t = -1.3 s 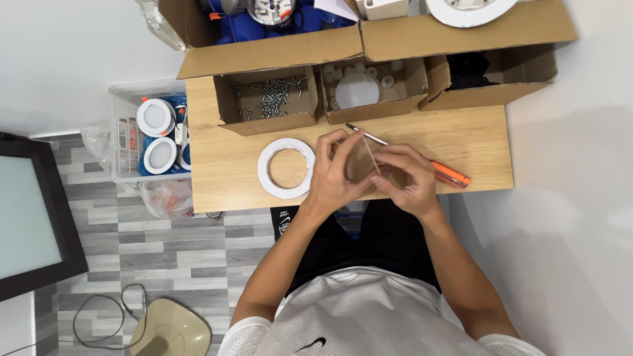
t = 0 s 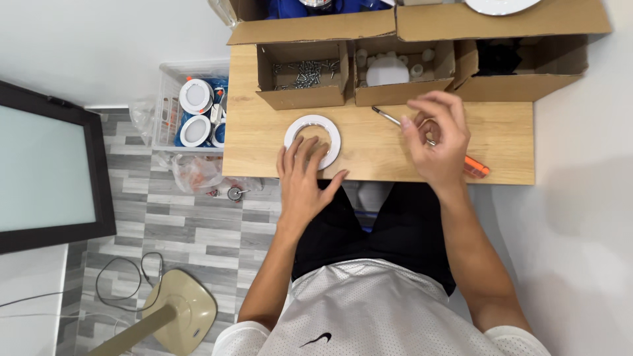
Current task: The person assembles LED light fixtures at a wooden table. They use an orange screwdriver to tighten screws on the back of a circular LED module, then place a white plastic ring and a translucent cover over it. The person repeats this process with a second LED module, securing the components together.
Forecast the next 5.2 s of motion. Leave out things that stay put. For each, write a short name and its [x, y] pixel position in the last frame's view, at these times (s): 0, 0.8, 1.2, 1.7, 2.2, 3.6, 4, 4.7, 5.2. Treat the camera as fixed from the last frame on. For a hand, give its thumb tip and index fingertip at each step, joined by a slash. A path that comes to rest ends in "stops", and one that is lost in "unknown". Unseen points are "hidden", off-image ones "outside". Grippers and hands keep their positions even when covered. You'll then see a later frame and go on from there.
white plastic ring: [313, 141] [364, 126] [364, 137] [365, 135] [369, 140] outside outside stops
clear round cover disc: [314, 140] [365, 129] [366, 140] [367, 136] [369, 142] outside outside stops
left hand: [348, 177]/[331, 152] [343, 130]/[349, 116] [350, 136]/[350, 136] [351, 136]/[343, 119] [349, 139]/[344, 134] [347, 139]/[348, 139] [350, 138]/[350, 136] [291, 155]/[288, 147] [203, 105]/[180, 97]
right hand: [407, 122]/[412, 107] [384, 142]/[383, 130] [381, 137]/[385, 127] [381, 141]/[385, 130] [381, 137]/[385, 128] outside [456, 54]/[473, 42] [323, 162]/[326, 153] [324, 153]/[324, 153]

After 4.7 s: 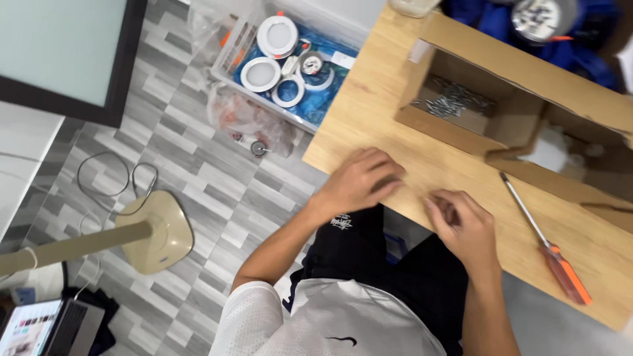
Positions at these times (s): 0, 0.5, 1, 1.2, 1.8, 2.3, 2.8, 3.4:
round white LED downlight: [260, 74] [260, 74] [264, 74] [269, 78] [267, 76] [432, 201] [472, 236] [487, 231]
left hand: [402, 185]/[403, 176] [305, 63]/[283, 39] [293, 79]/[261, 53] [294, 89]/[270, 54] [297, 107]/[260, 45] [440, 290]/[474, 187] [495, 337]/[546, 252] [505, 304]/[526, 212]
right hand: [427, 206]/[435, 199] [430, 194]/[431, 196] [428, 180]/[428, 185] [432, 191]/[434, 196] [433, 199]/[438, 202] [495, 248]/[488, 198] [521, 269]/[501, 217] [523, 274]/[517, 221]

